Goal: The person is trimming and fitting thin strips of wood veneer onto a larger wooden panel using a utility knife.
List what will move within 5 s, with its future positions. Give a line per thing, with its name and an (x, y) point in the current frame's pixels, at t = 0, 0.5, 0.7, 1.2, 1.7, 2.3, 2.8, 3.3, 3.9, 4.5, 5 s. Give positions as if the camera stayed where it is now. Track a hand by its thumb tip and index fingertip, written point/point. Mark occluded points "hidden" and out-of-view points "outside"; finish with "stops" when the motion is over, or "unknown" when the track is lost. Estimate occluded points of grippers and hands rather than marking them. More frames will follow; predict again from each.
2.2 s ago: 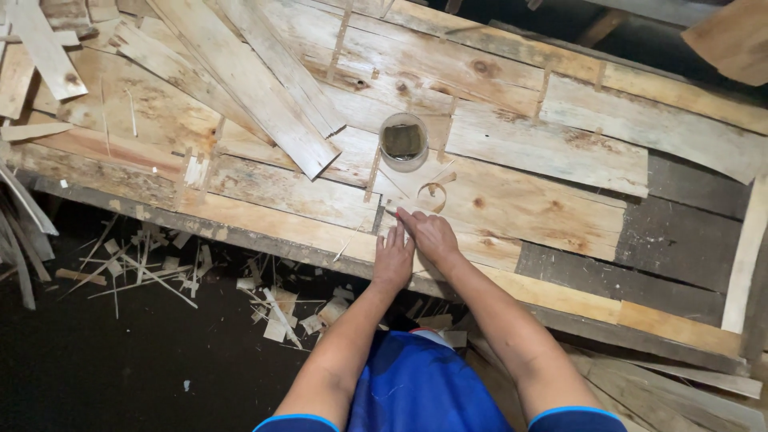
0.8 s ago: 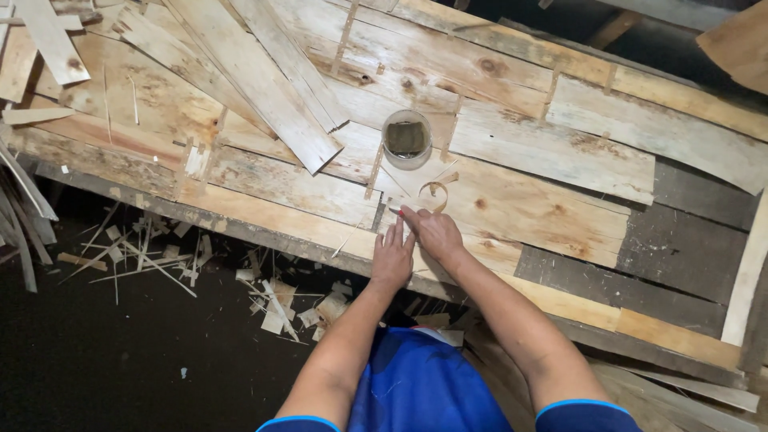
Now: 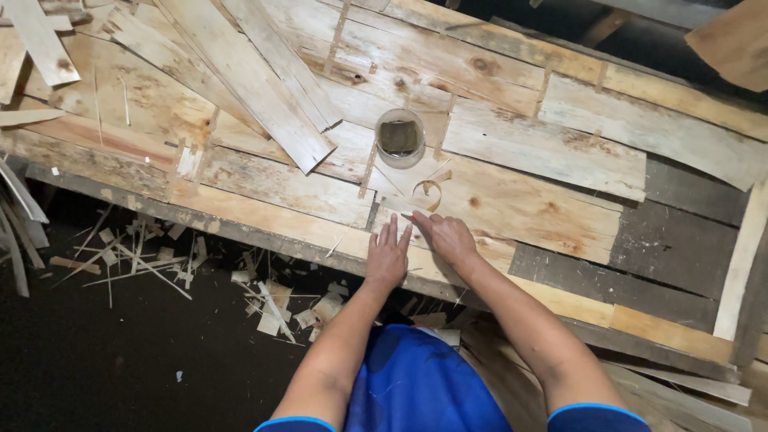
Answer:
red utility knife: (414, 220) (424, 222) (423, 222) (430, 221) (430, 223) (429, 221) (422, 223) (422, 221) (418, 216) stops
right hand: (429, 230)/(418, 211) (441, 231)/(428, 214) (440, 231)/(427, 214) (451, 234)/(434, 214) (448, 236)/(434, 215) (444, 232)/(433, 214) (435, 234)/(425, 216) (436, 232)/(427, 214) (426, 225)/(421, 211) stops

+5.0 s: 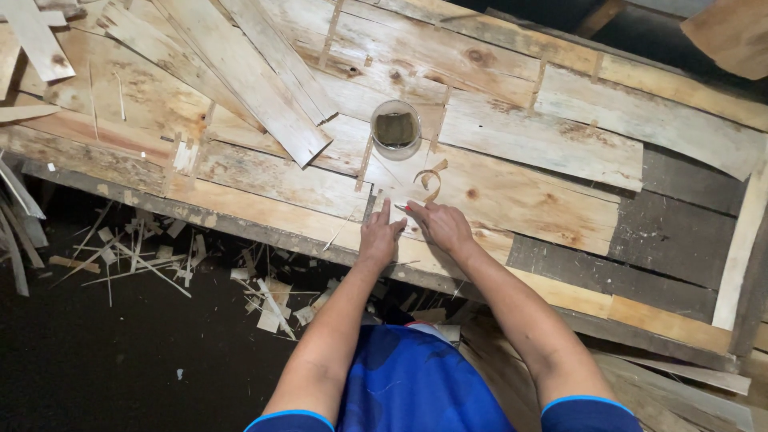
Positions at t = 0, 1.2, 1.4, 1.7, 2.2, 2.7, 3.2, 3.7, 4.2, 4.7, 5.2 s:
red utility knife: (408, 209) (418, 211) (422, 212) (422, 213) (441, 216) (441, 216) (453, 220) (486, 228) (500, 233) (515, 236) (518, 237)
left hand: (398, 232)/(407, 223) (396, 233)/(403, 212) (395, 235)/(403, 211) (396, 237)/(402, 204) (399, 234)/(400, 203) (406, 228)/(407, 202) stops
right hand: (420, 220)/(411, 203) (436, 218)/(420, 204) (440, 219)/(423, 204) (434, 218)/(423, 206) (451, 221)/(444, 210) (450, 221)/(443, 210) (465, 228)/(452, 214) (495, 235)/(485, 223) (511, 241)/(498, 224) (529, 252)/(515, 230) (530, 251)/(517, 230)

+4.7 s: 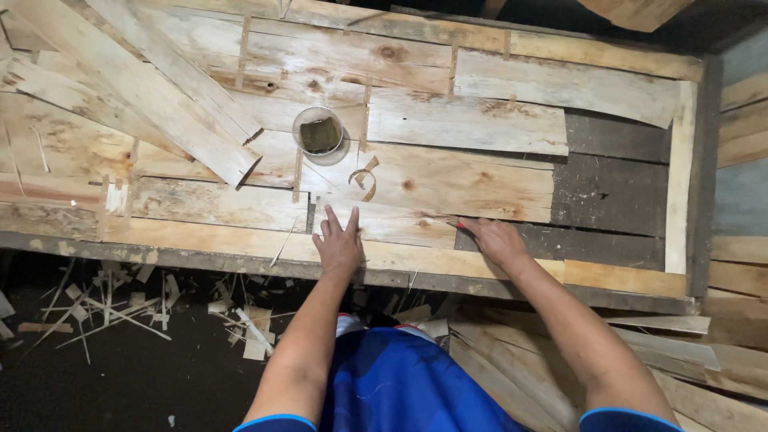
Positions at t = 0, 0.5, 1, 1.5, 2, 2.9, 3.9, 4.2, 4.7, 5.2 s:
red utility knife: (460, 224) (460, 225) (381, 216) (383, 218) (401, 221) (441, 223) (480, 232) (492, 246) stops
short pale veneer piece: (388, 223) (388, 223) (388, 223) (388, 223) (388, 223) (388, 223) (388, 223) (388, 223) (388, 223) (366, 231)
left hand: (360, 235)/(355, 208) (358, 234)/(355, 208) (356, 235)/(353, 209) (355, 235)/(352, 210) (353, 236)/(350, 210) (356, 235)/(352, 208) (352, 236)/(343, 220) stops
right hand: (478, 238)/(462, 219) (475, 237)/(461, 218) (390, 222)/(380, 212) (390, 223)/(383, 213) (409, 226)/(403, 217) (455, 231)/(439, 218) (485, 242)/(486, 229) (404, 225)/(398, 214) (369, 222)/(370, 216) (369, 210)/(370, 211)

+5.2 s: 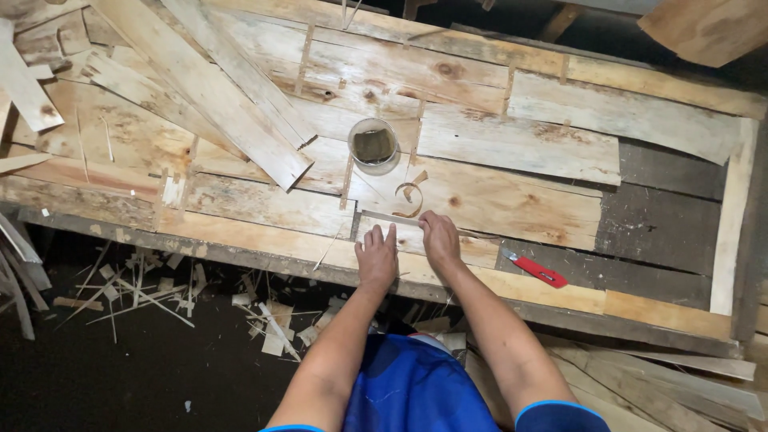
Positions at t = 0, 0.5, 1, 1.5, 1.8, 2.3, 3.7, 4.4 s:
short pale veneer piece: (414, 241) (418, 243) (432, 240) (440, 241) (439, 242) (441, 243) (435, 241) (431, 241)
narrow veneer offcut: (414, 223) (421, 224) (421, 259) (429, 286) stops
right hand: (420, 221)/(421, 222) (426, 227)/(425, 220) (434, 260)/(433, 249) (491, 243)/(493, 236) (489, 245)/(491, 243) (507, 252)/(503, 238) (397, 220)/(399, 218) (462, 200)/(463, 199)

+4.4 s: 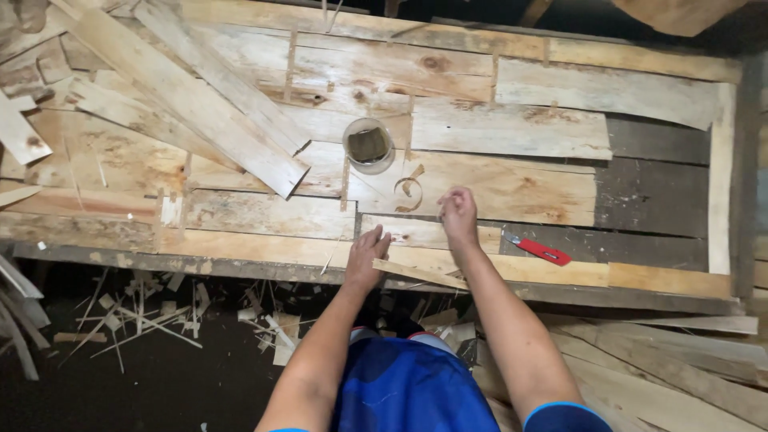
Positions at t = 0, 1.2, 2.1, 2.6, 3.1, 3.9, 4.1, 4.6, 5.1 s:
short pale veneer piece: (428, 235) (447, 246) (441, 225) (444, 205) (440, 198) (446, 209) (448, 211) (443, 217) (426, 213)
left hand: (385, 256)/(388, 234) (373, 263)/(380, 240) (386, 254)/(383, 231) (391, 243)/(382, 237) (403, 247)/(397, 226) stops
right hand: (454, 193)/(455, 191) (460, 255)/(477, 233) (441, 186)/(449, 161) (435, 196)/(445, 172) (435, 200)/(445, 175) (433, 202)/(443, 176) (434, 205)/(443, 177) (433, 209)/(438, 183) (417, 226)/(433, 200)

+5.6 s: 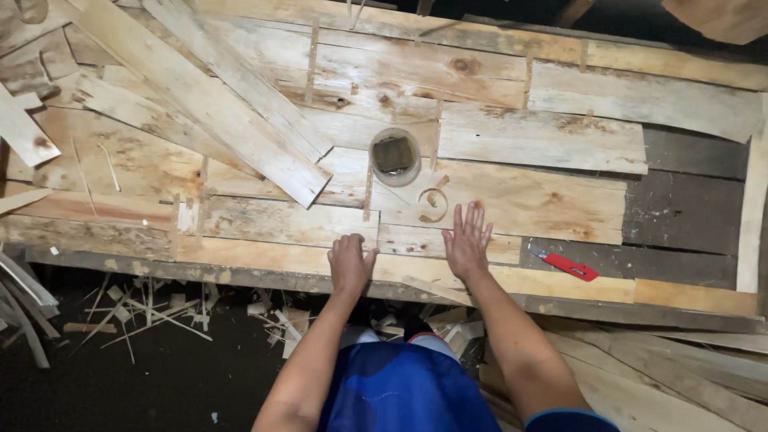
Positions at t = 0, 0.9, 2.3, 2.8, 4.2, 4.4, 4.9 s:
curled brown paper tape: (433, 203) (433, 203) (448, 197) (442, 190) stops
small brown tape piece: hidden hidden hidden (426, 223) (398, 212) (402, 203) (392, 153)
left hand: (375, 251)/(362, 241) (403, 242)/(408, 225) (402, 247)/(409, 225) (406, 244)/(410, 235) (399, 219)/(403, 224) (399, 204)/(403, 207) (385, 157)/(375, 149)
right hand: (444, 230)/(460, 205) (442, 230)/(458, 204) (472, 207)/(467, 206) (429, 234)/(428, 232) (412, 222)/(430, 196) (402, 199)/(403, 199) (393, 158)/(422, 145)

